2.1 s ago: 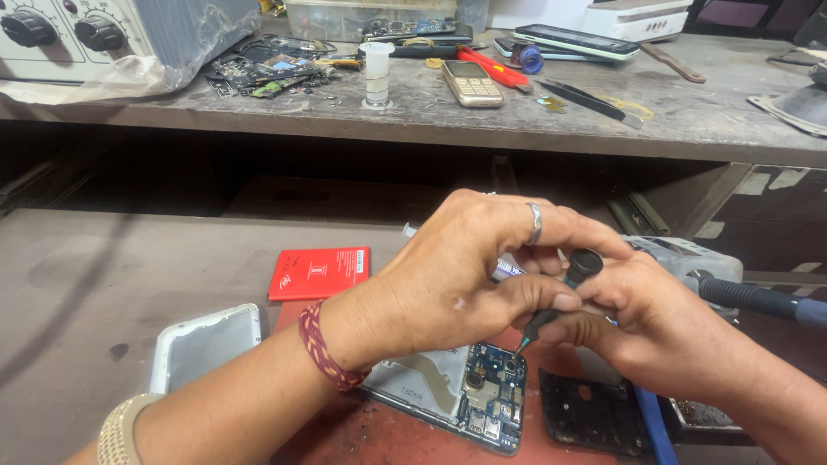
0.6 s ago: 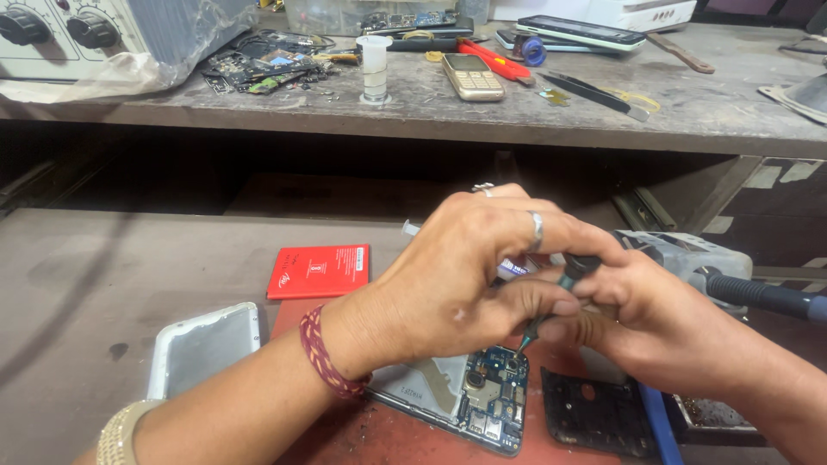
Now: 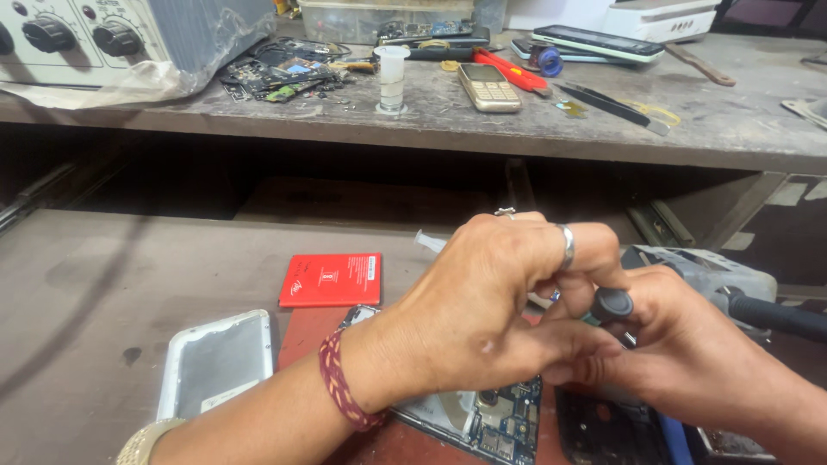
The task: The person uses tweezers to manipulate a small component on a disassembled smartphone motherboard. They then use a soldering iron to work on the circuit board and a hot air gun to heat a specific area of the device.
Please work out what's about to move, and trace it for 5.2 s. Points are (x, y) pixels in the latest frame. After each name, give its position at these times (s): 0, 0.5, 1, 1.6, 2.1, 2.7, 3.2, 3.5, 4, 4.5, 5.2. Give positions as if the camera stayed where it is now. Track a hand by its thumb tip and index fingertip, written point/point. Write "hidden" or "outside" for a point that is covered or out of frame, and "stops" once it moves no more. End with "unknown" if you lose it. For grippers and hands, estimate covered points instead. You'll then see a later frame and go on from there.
teal and black precision screwdriver: (589, 328) (560, 323) (561, 323) (560, 316) (560, 314) (565, 327) (573, 326) (576, 326) (572, 317) (573, 322) (580, 332)
left hand: (609, 359)/(583, 303) (574, 320)/(603, 296) (576, 338)/(575, 308) (600, 348)/(535, 306) (578, 330)/(549, 309) (586, 362)/(535, 323) (597, 329)/(621, 316) (606, 343)/(583, 317) (611, 356)/(560, 307) (593, 311)/(620, 296) (596, 373)/(584, 335)
right hand: (551, 368)/(540, 344) (553, 361)/(546, 357) (557, 370)/(558, 365) (575, 349)/(575, 353) (553, 351)/(578, 358) (546, 349)/(568, 363) (574, 354)/(552, 348) (581, 341)/(570, 361) (551, 366)/(560, 359) (554, 355)/(536, 354) (566, 382)/(579, 378)

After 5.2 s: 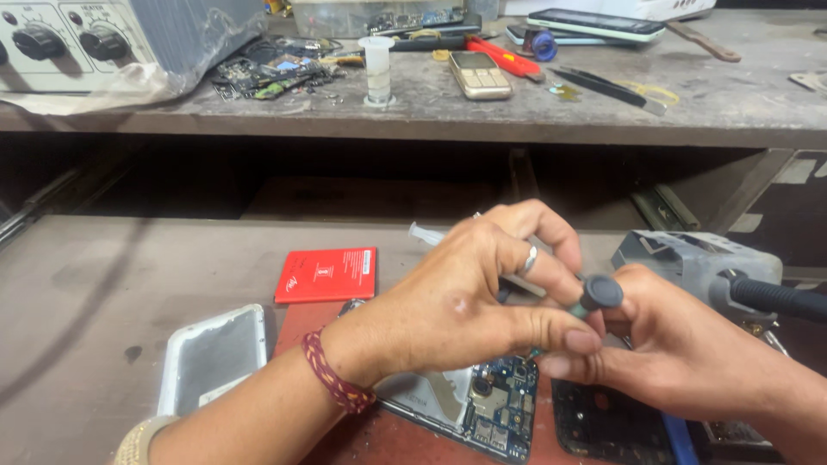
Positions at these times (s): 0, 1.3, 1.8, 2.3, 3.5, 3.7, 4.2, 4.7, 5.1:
teal and black precision screwdriver: (572, 320) (568, 313) (547, 297) (561, 307) (561, 311) (545, 304) (561, 303) (561, 304) (563, 318)
left hand: (584, 360)/(573, 323) (582, 329)/(619, 306) (566, 315)/(540, 280) (594, 349)/(541, 302) (570, 316)/(580, 291) (565, 314)/(542, 268) (598, 345)/(530, 298) (573, 289)/(611, 213) (586, 317)/(628, 272)
right hand: (562, 372)/(576, 367) (566, 344)/(555, 334) (547, 349)/(553, 333) (563, 333)/(543, 335) (544, 338)/(555, 340) (543, 341)/(556, 348) (545, 350)/(554, 352) (574, 341)/(555, 340) (565, 345)/(552, 306)

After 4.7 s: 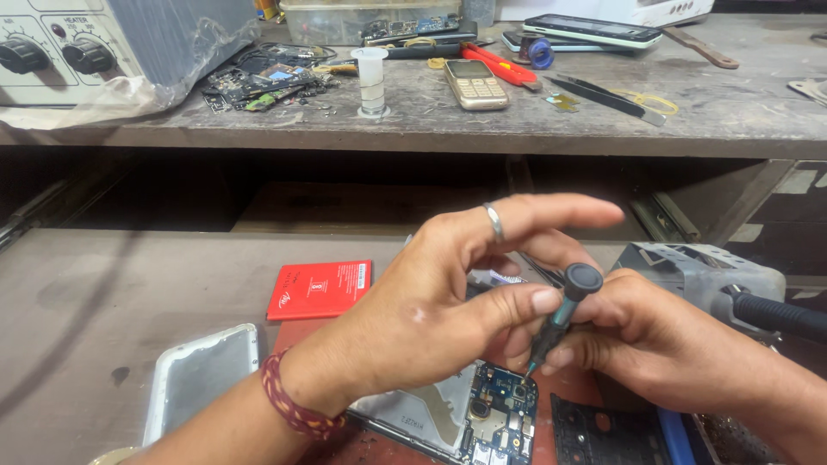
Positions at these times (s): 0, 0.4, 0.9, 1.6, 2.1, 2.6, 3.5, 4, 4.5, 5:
teal and black precision screwdriver: (557, 322) (559, 335) (559, 327) (552, 337) (562, 332) (563, 314) (560, 310) (556, 317) (542, 319) (528, 338)
left hand: (568, 312)/(607, 232) (581, 341)/(625, 295) (588, 343)/(589, 282) (583, 337)/(615, 293) (600, 342)/(550, 305) (533, 283)/(526, 266) (490, 374)/(488, 369) (484, 369)/(482, 369) (458, 352)/(468, 358) (437, 344)/(451, 346)
right hand: (571, 357)/(552, 355) (562, 360)/(549, 319) (538, 374)/(538, 351) (553, 358)/(551, 360) (538, 381)/(548, 373) (568, 346)/(518, 301) (561, 343)/(531, 312) (553, 347)/(530, 324) (551, 351)/(535, 305) (556, 370)/(526, 328)

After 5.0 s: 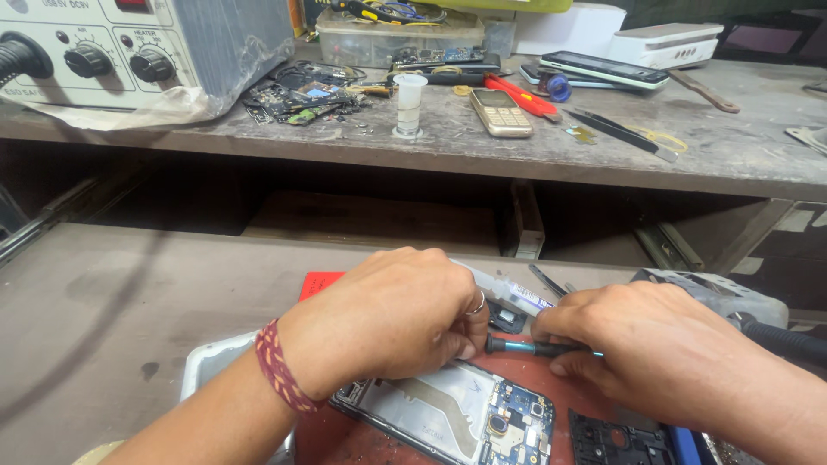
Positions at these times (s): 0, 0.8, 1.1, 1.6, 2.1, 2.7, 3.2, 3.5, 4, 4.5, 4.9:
teal and black precision screwdriver: (540, 349) (547, 363) (557, 331) (559, 333) (594, 346) (538, 338) stops
flux syringe with blue label: (504, 291) (504, 291) (504, 291) (504, 291) (504, 291) (537, 300) (541, 277) (553, 251) (502, 290) (464, 330) (373, 326)
left hand: (457, 349)/(470, 352) (491, 341)/(505, 336) (472, 339)/(489, 344) (489, 338)/(505, 319) (525, 325)/(544, 309) (484, 296)/(515, 290) (493, 264)/(504, 249) (494, 236)/(518, 116) (439, 284)/(453, 220) (400, 278)/(422, 255) (315, 161)/(317, 144)
right hand: (566, 381)/(537, 339) (580, 385)/(566, 353) (575, 376)/(560, 349) (603, 350)/(619, 343) (656, 338)/(649, 322) (568, 327)/(564, 308) (538, 306)/(537, 255) (551, 297)/(527, 168) (522, 328)/(470, 233) (515, 356)/(452, 285) (392, 254)/(372, 197)

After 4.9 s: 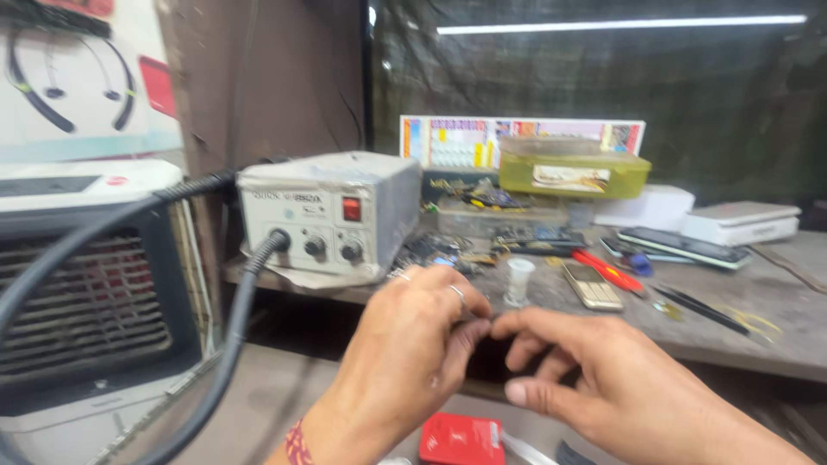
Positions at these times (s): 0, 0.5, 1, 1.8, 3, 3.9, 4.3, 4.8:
black hot air gun with hose: (222, 183) (197, 166) (210, 160) (321, 121) (535, 320) (407, 317) (424, 340) (423, 340)
left hand: (478, 328)/(482, 318) (244, 185)/(226, 148) (220, 173)/(205, 150) (255, 114)/(275, 79) outside/(502, 387) (427, 351)/(432, 317) (442, 385)/(446, 347) (441, 382)/(445, 339)
right hand: (516, 396)/(497, 346) (348, 215)/(330, 201) (285, 172)/(295, 152) (352, 174)/(339, 99) (517, 326)/(518, 312) (533, 419)/(538, 411) outside outside

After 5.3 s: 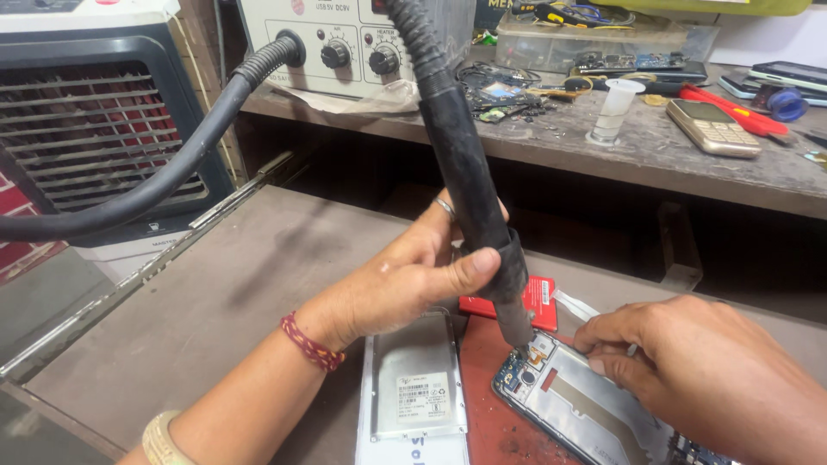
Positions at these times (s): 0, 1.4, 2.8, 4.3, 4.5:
left hand: (495, 255)/(504, 210) (493, 255)/(502, 213) (490, 256)/(500, 217) (479, 256)/(495, 221) (481, 267)/(498, 225)

